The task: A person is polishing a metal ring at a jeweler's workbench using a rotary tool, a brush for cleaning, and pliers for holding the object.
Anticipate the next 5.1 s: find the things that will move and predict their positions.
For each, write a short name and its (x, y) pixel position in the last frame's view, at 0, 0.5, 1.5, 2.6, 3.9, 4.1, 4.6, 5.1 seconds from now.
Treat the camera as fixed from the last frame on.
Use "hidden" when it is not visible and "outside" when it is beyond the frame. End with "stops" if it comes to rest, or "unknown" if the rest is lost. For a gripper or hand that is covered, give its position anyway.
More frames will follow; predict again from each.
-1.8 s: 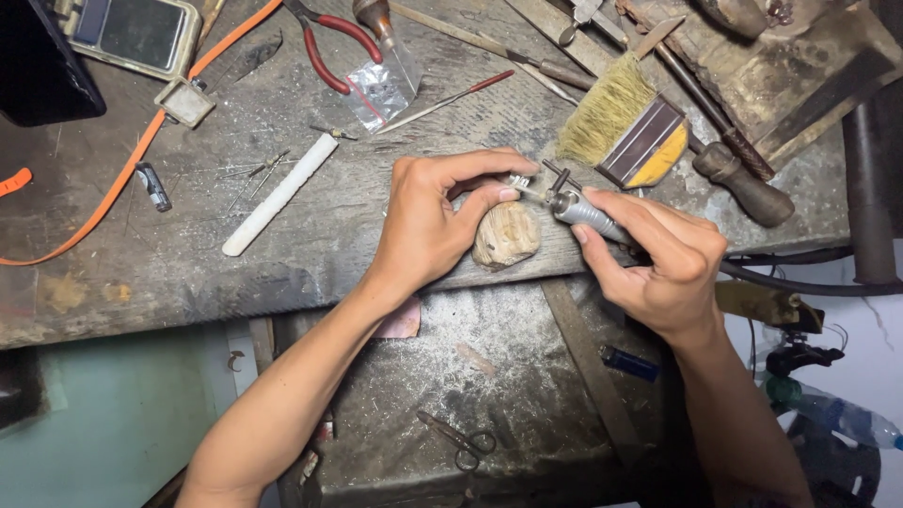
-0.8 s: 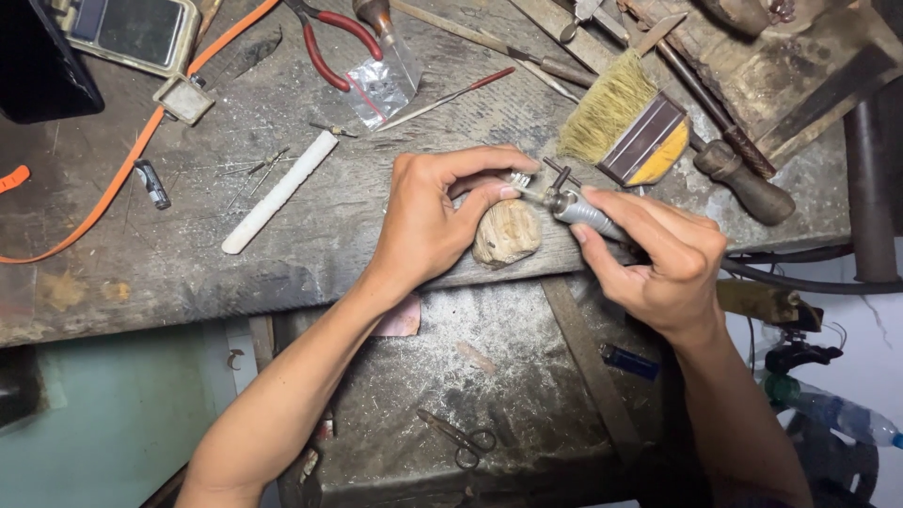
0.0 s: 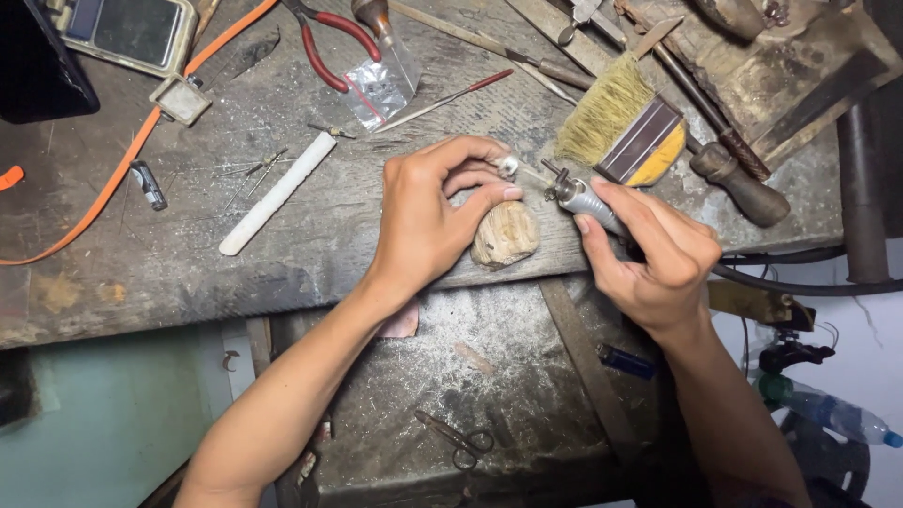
small silver metal ring: (506, 167) (514, 178) (514, 177) (512, 177) (516, 178) (517, 179) (519, 179) (514, 174)

